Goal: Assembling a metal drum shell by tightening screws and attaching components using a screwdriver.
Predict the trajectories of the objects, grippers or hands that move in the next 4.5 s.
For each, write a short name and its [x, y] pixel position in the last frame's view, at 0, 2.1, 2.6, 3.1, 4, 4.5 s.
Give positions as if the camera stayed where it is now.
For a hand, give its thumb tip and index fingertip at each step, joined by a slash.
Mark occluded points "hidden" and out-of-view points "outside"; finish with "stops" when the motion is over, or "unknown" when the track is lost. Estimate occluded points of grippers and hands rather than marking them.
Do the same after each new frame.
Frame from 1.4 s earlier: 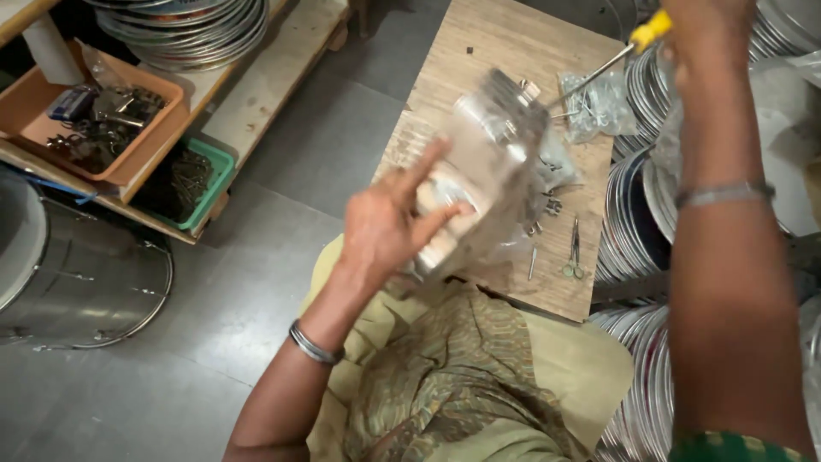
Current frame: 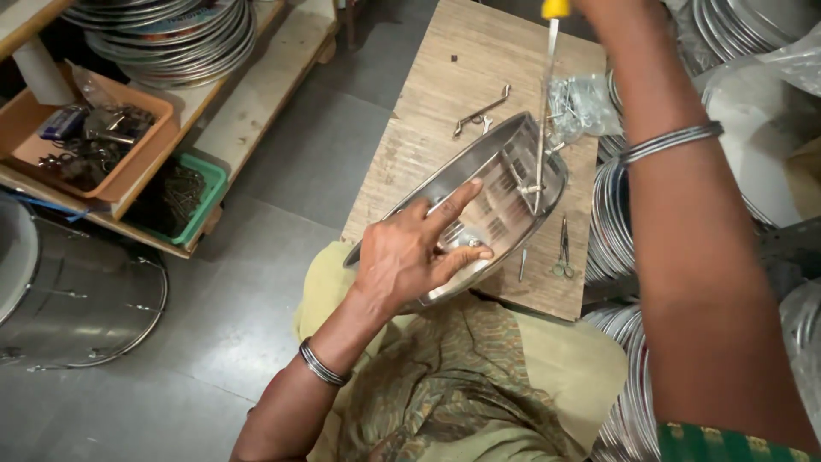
shiny steel drum shell: [472, 216] [483, 229] [452, 218] [438, 218] [437, 210] [434, 197]
yellow-handled screwdriver: hidden hidden [536, 131] [536, 151] [550, 161] [550, 213]
left hand: [490, 259]/[475, 182] [498, 278]/[488, 190] [415, 238]/[405, 165] [386, 219]/[356, 177] [386, 223]/[331, 197] [400, 209]/[343, 193]

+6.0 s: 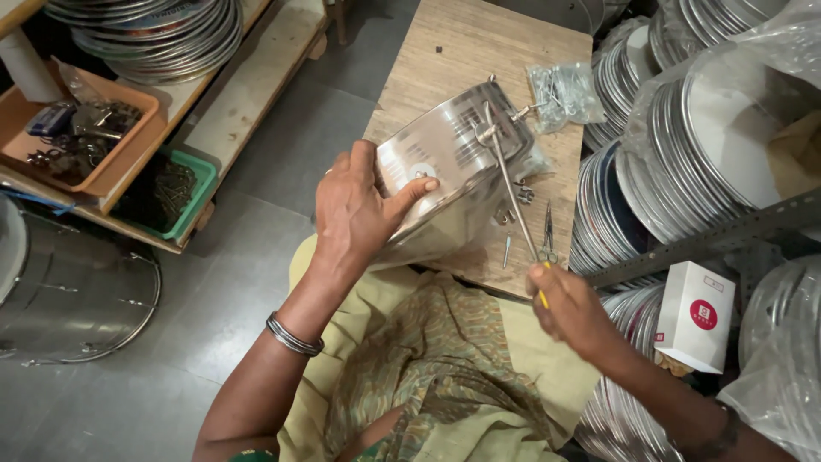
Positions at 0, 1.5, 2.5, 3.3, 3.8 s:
shiny steel drum shell: [443, 173] [420, 160] [431, 172] [444, 163] [439, 196]
yellow-handled screwdriver: [520, 218] [583, 197] [568, 214] [491, 172] [476, 58]
left hand: [439, 190]/[379, 161] [394, 132]/[371, 99] [444, 145]/[407, 104] [471, 145]/[428, 98] [441, 197]/[426, 146]
right hand: [539, 267]/[533, 298] [624, 259]/[616, 246] [605, 274]/[618, 242] [479, 234]/[474, 190] outside

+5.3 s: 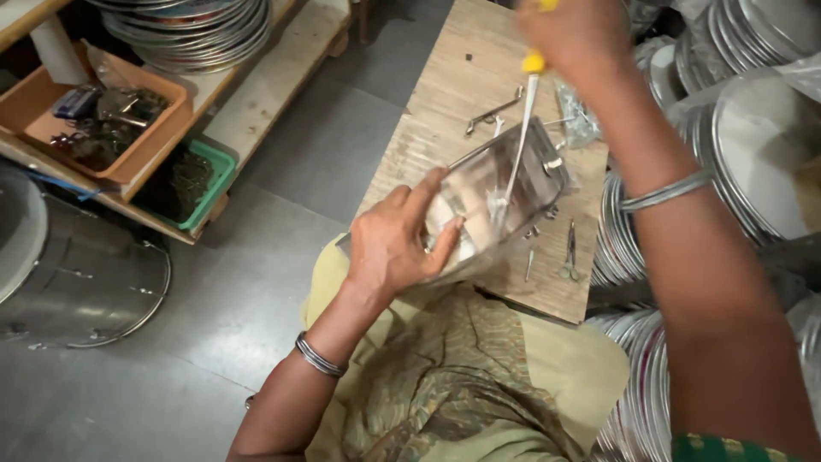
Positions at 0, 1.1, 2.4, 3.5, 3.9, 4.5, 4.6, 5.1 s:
shiny steel drum shell: [472, 208] [486, 235] [459, 175] [457, 158] [447, 176] [454, 189] [453, 190] [458, 195]
yellow-handled screwdriver: [527, 113] hidden [511, 222] [472, 227] [634, 182] [594, 161] [584, 168] [594, 168]
left hand: [456, 222]/[441, 166] [493, 242]/[489, 195] [449, 154]/[430, 110] [446, 116]/[419, 81] [412, 144]/[409, 103] [421, 160]/[425, 121] [422, 161]/[427, 123] [425, 165]/[430, 127]
right hand: [525, 12]/[545, 7] [369, 104]/[374, 95] [545, 257]/[518, 291] [487, 265]/[456, 296] [675, 241]/[680, 218] [639, 187]/[649, 166] stops

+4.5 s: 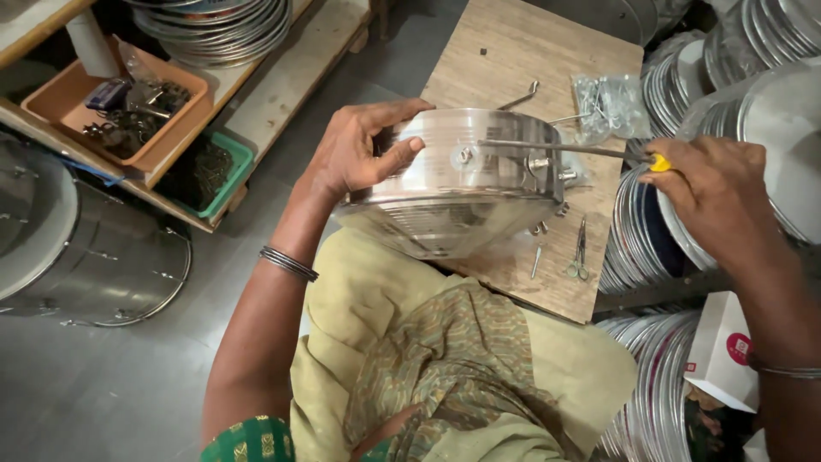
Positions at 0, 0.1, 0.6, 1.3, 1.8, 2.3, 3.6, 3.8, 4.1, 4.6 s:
shiny steel drum shell: [452, 177] [450, 178] [455, 183] [464, 192] [466, 190] [467, 187] [493, 176] [495, 172] [490, 168] [467, 185]
yellow-handled screwdriver: [600, 151] [590, 159] [601, 159] [571, 166] [570, 180] [564, 219] [578, 234] [591, 224] [597, 213] [595, 204]
left hand: [418, 148]/[424, 109] [419, 148]/[426, 111] [422, 152]/[428, 115] [433, 158]/[443, 121] [433, 151]/[445, 106] [442, 147]/[442, 91] [479, 168]/[464, 118] [454, 190]/[429, 159] [451, 174]/[412, 167] [455, 146]/[410, 171]
right hand: [646, 179]/[657, 157] [638, 183]/[645, 158] [645, 179]/[652, 159] [614, 176]/[612, 149] [612, 192]/[623, 178] [592, 257]/[604, 254] [588, 276]/[573, 292] [599, 267]/[581, 281] [609, 264]/[592, 280] [612, 255]/[599, 272]

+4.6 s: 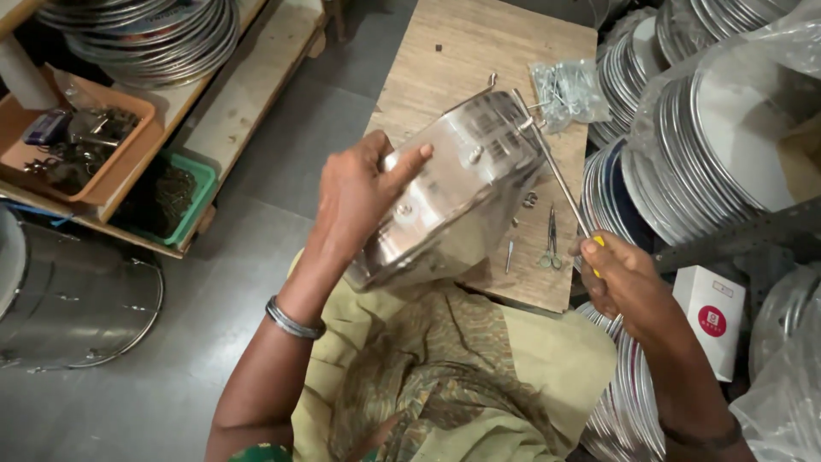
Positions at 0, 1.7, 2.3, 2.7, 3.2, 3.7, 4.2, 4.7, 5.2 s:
shiny steel drum shell: [443, 190] [480, 163] [451, 196] [415, 163] [489, 179] [467, 199] [448, 198] [453, 202] [441, 169]
yellow-handled screwdriver: [568, 195] [463, 207] [534, 68] [497, 110] [446, 164] [537, 87] [508, 133] [520, 149] [513, 165]
left hand: [428, 152]/[385, 180] [458, 159]/[433, 168] [420, 174]/[396, 202] [367, 107]/[360, 147] [465, 151]/[450, 144] [425, 171]/[393, 154] [370, 132]/[342, 132] [352, 118]/[346, 130] [331, 97]/[332, 121]
right hand: [589, 244]/[578, 261] [395, 286]/[414, 240] outside [563, 157]/[572, 138] [346, 189]/[376, 169] outside [541, 129]/[556, 82] [559, 152]/[591, 127] [546, 181]/[569, 196]

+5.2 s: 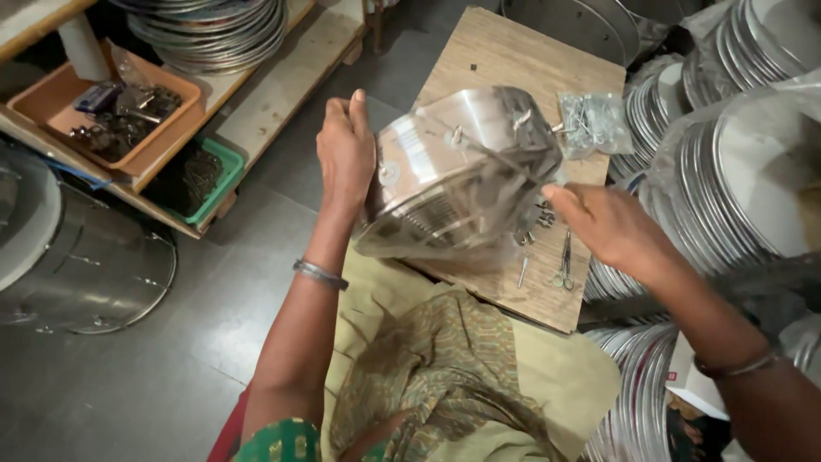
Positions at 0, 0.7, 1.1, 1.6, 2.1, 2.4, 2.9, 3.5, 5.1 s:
shiny steel drum shell: [455, 171] [490, 162] [503, 200] [509, 181] [511, 185] [510, 193] [496, 221] [509, 223] [484, 215]
yellow-handled screwdriver: [523, 175] [488, 202] [453, 203] [465, 167] [480, 173] [479, 169] [521, 122] [551, 148] [527, 157]
left hand: [359, 93]/[357, 116] [438, 131]/[429, 145] [434, 179]/[406, 159] [487, 163]/[440, 132] [520, 180]/[489, 128] [495, 169]/[490, 128] [510, 210]/[462, 192] [496, 219]/[443, 189] [440, 195]/[400, 179]
right hand: [554, 190]/[575, 207] [484, 211]/[463, 239] [433, 168]/[401, 180] [462, 126]/[414, 141] [356, 266]/[338, 253] [398, 204]/[406, 205] [430, 51]/[469, 40] [531, 35]/[566, 63] [539, 125]/[568, 97]

